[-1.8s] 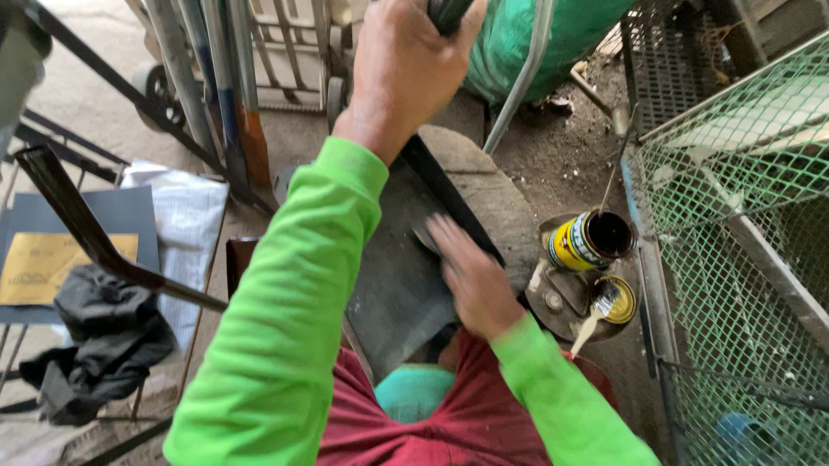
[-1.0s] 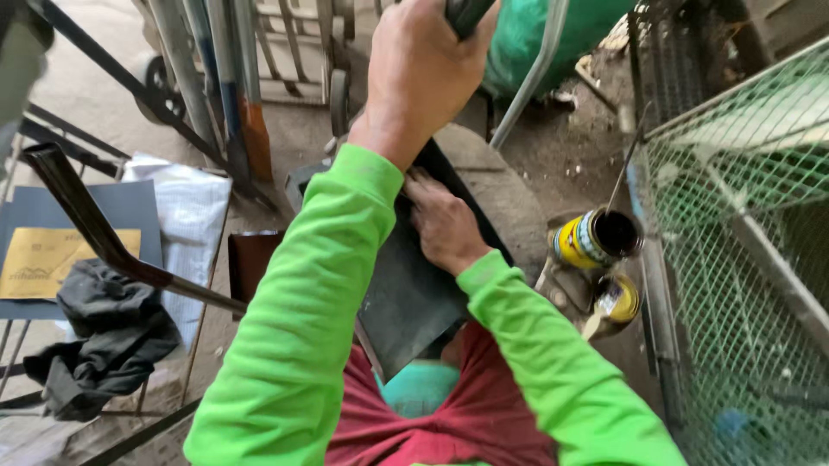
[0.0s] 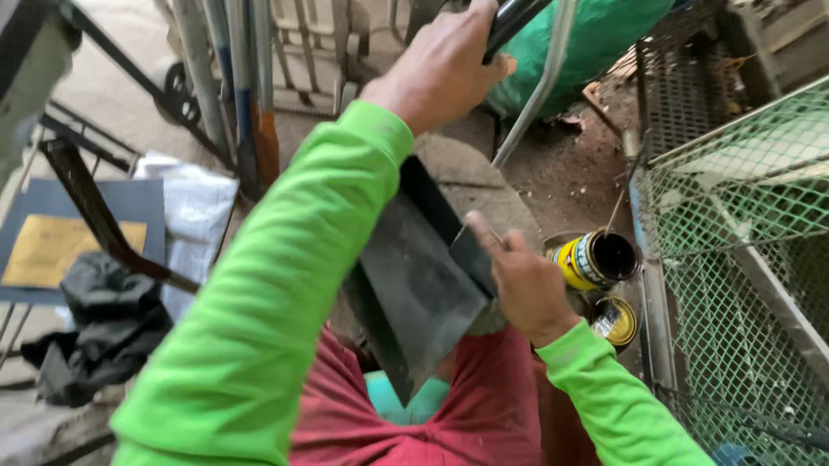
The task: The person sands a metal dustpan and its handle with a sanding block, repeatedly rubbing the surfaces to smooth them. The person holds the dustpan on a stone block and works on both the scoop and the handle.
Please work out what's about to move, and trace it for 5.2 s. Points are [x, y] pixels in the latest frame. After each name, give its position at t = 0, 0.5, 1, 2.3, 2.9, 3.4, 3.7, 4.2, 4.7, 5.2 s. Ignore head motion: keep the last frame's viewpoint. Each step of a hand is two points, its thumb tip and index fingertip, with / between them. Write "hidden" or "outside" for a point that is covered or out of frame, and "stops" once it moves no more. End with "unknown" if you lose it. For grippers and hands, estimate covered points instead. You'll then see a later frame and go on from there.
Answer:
black metal dustpan with long handle: [412, 274] [406, 265] [407, 269] [415, 269] [404, 265] [402, 259] [410, 255] [400, 259] [399, 247] [419, 261]
folded piece of sandpaper: [471, 251] [474, 248] [459, 236] [484, 266] [429, 186] [438, 180] [504, 273] [446, 289] [421, 265] [422, 333]
left hand: [508, 61]/[482, 19] [490, 62]/[475, 20] [486, 61]/[476, 19] [492, 59]/[483, 20] [488, 55]/[481, 3] [497, 58]/[479, 22] [469, 66]/[455, 18] [409, 82]/[389, 76] [404, 91]/[388, 98] [400, 93]/[393, 79]
right hand: [499, 258]/[481, 212] [480, 287]/[464, 247] [477, 258]/[439, 229] [502, 308]/[477, 262] [460, 226]/[442, 197] [456, 226]/[445, 201] [526, 313]/[511, 265] [470, 333]/[454, 295] [431, 284]/[414, 240] [458, 352]/[434, 318]

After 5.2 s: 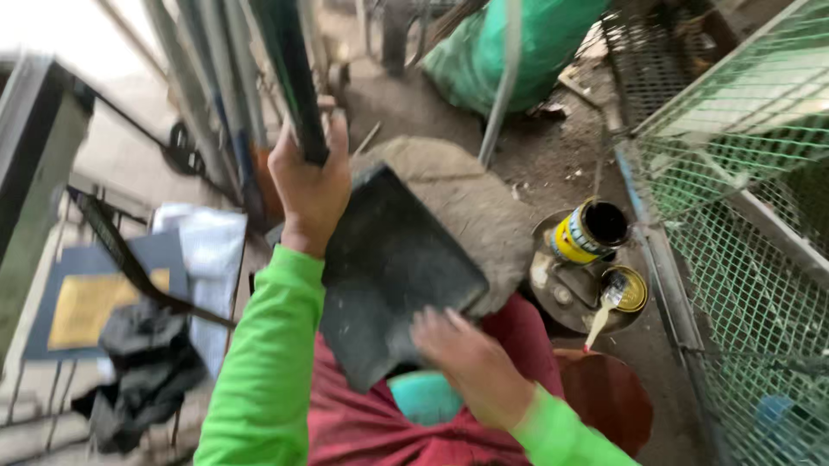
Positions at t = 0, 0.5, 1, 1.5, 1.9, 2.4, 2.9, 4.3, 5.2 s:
black metal dustpan with long handle: [389, 265] [452, 267] [429, 269] [429, 258] [436, 261] [437, 238] [430, 250] [438, 259] [434, 265]
folded piece of sandpaper: [412, 337] [549, 302] [497, 328] [489, 230] [479, 142] [505, 207] [486, 319] [506, 238] [533, 330]
left hand: [342, 117]/[334, 105] [370, 92]/[364, 71] [325, 107]/[330, 125] [331, 107]/[326, 97] [331, 106]/[327, 101] [328, 97]/[332, 102] [328, 84]/[326, 78] [338, 106]/[327, 98] [377, 108]/[372, 98]
right hand: [450, 350]/[422, 320] [571, 368]/[561, 316] [526, 391]/[505, 336] [538, 237]/[515, 201] [510, 192]/[496, 153] [528, 279]/[512, 229] [507, 343]/[493, 309] [524, 273]/[504, 217] [583, 348]/[547, 319]

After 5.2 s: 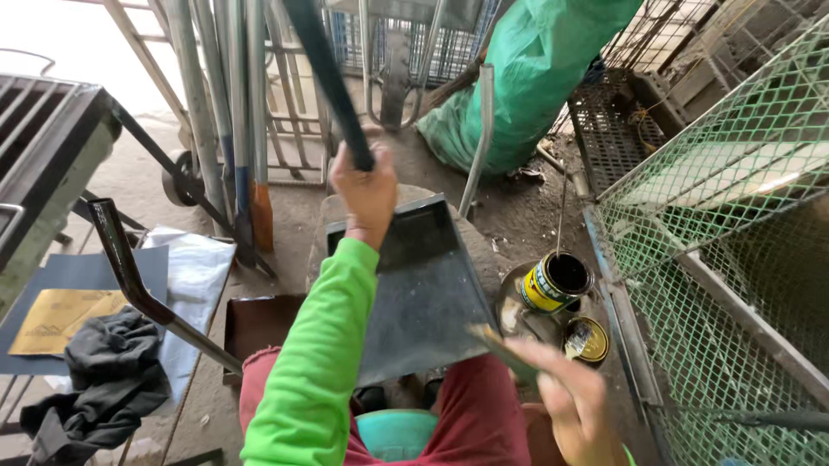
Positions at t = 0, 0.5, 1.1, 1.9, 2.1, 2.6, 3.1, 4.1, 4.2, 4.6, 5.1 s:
black metal dustpan with long handle: [414, 285] [395, 289] [332, 271] [379, 269] [346, 261] [363, 261] [378, 274] [372, 265] [373, 261] [372, 246] [378, 262]
folded piece of sandpaper: [503, 349] [442, 264] [321, 309] [269, 341] [250, 366] [258, 366] [241, 220] [276, 390] [265, 367] [290, 330] [315, 333]
left hand: [376, 140]/[372, 131] [407, 152]/[393, 132] [297, 329]/[325, 267] [282, 377]/[258, 337] [275, 397]/[241, 363] [288, 413]/[264, 359] [271, 252]/[259, 211] [287, 440]/[263, 403] [284, 433]/[256, 376] [327, 372]/[303, 321] [355, 365]/[316, 325]
right hand: [547, 367]/[515, 340] [481, 273]/[464, 256] [354, 302]/[344, 301] [366, 171]/[374, 168] [350, 178]/[357, 150] [368, 181]/[375, 153] [383, 181]/[385, 153] [394, 188]/[396, 160] [394, 187]/[394, 159] [391, 173]/[393, 148] [362, 174]/[364, 149]

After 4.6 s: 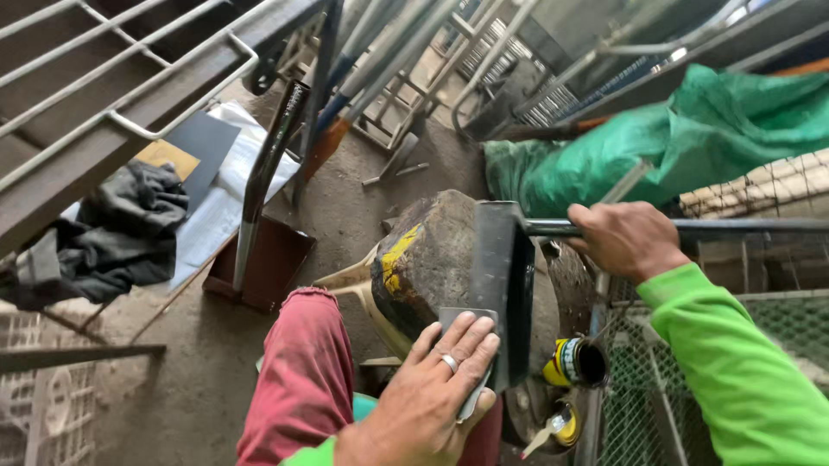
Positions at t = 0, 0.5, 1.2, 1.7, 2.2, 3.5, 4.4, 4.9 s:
black metal dustpan with long handle: [501, 291] [503, 309] [506, 317] [509, 317] [508, 316] [505, 307] [505, 304] [499, 304]
folded piece of sandpaper: [469, 343] [457, 348] [443, 282] [445, 315] [440, 276] [433, 271] [448, 416] [440, 418]
left hand: [492, 401]/[491, 345] [485, 399]/[468, 344] [459, 320]/[445, 280] [468, 334]/[452, 288] [460, 310]/[439, 271] [455, 298]/[436, 258] outside/[465, 423] [447, 463]/[439, 413]
right hand: [570, 252]/[586, 236] [552, 238]/[569, 222] [539, 238]/[551, 235] [534, 225]/[545, 228] [534, 230]/[545, 234] [537, 219]/[546, 228] [543, 234]/[568, 226] [543, 235]/[562, 227]

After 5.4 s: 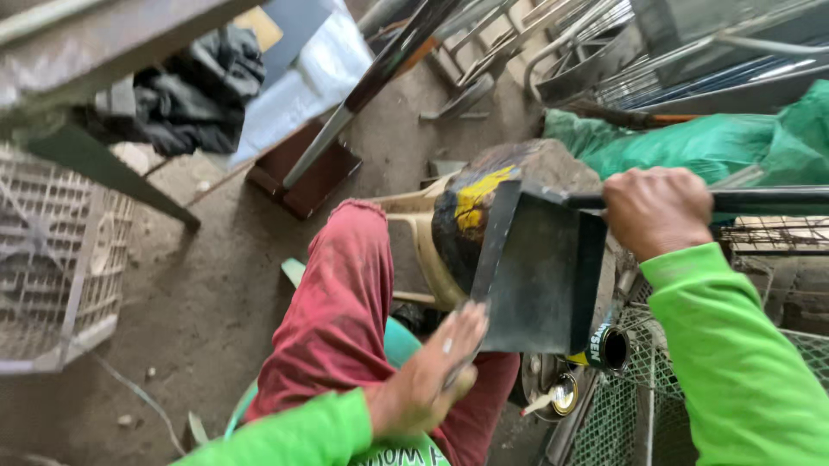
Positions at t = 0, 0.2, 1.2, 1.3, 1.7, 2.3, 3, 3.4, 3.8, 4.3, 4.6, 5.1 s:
black metal dustpan with long handle: [538, 269] [535, 276] [735, 98] [742, 96] [624, 135] [764, 111] [670, 216] [641, 302] [638, 332] [631, 340] [648, 356] [645, 359]
folded piece of sandpaper: [466, 339] [474, 309] [672, 68] [676, 67] [542, 145] [627, 128] [603, 200] [585, 317] [574, 298] [726, 348] [623, 267] [653, 267]
left hand: [471, 355]/[483, 305] [475, 348]/[471, 299] [633, 131]/[668, 65] [629, 130]/[664, 66] [541, 183]/[555, 130] [598, 174]/[624, 112] [591, 224]/[623, 176] [584, 345]/[618, 306] [573, 330]/[610, 300] [657, 365]/[693, 339] [629, 303]/[649, 287] [662, 288]/[684, 273]
right hand: [622, 194]/[631, 204] [623, 205]/[626, 218] outside outside [746, 182]/[750, 181] [825, 237]/outside [705, 304]/[748, 300] [681, 397]/[708, 390] [687, 418]/[717, 410] [707, 432]/[725, 420] [701, 436]/[732, 428] [702, 430]/[729, 421]

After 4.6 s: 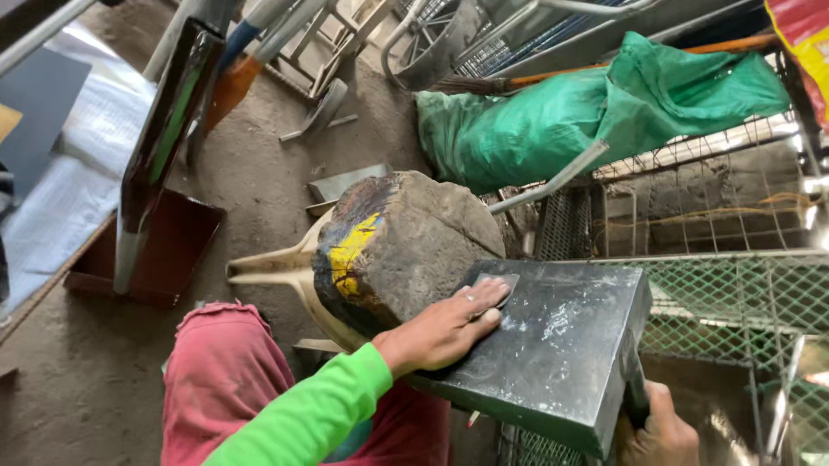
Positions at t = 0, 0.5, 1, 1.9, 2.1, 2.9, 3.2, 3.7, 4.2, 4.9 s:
black metal dustpan with long handle: [551, 343] [550, 345] [535, 337] [540, 349] [534, 355] [516, 380] [514, 364] [517, 374] [515, 376] [500, 374]
folded piece of sandpaper: [496, 287] [525, 271] [468, 246] [496, 269] [480, 316] [516, 372] [522, 386] [464, 319] [531, 340] [488, 276]
left hand: [510, 329]/[525, 299] [538, 293]/[553, 266] [462, 281]/[465, 250] [512, 291]/[516, 266] [465, 353]/[476, 313] [496, 424]/[514, 378] [494, 430]/[509, 385] [488, 362]/[499, 329] [517, 353]/[529, 322] [506, 301]/[506, 290]
right hand: [612, 406]/[633, 390] [612, 398]/[630, 383] [613, 399]/[628, 382] [602, 399]/[616, 387] [595, 414]/[610, 400] [567, 443]/[591, 418] [568, 431]/[585, 414] [565, 434]/[593, 410] [567, 429]/[592, 403] outside/[582, 444]

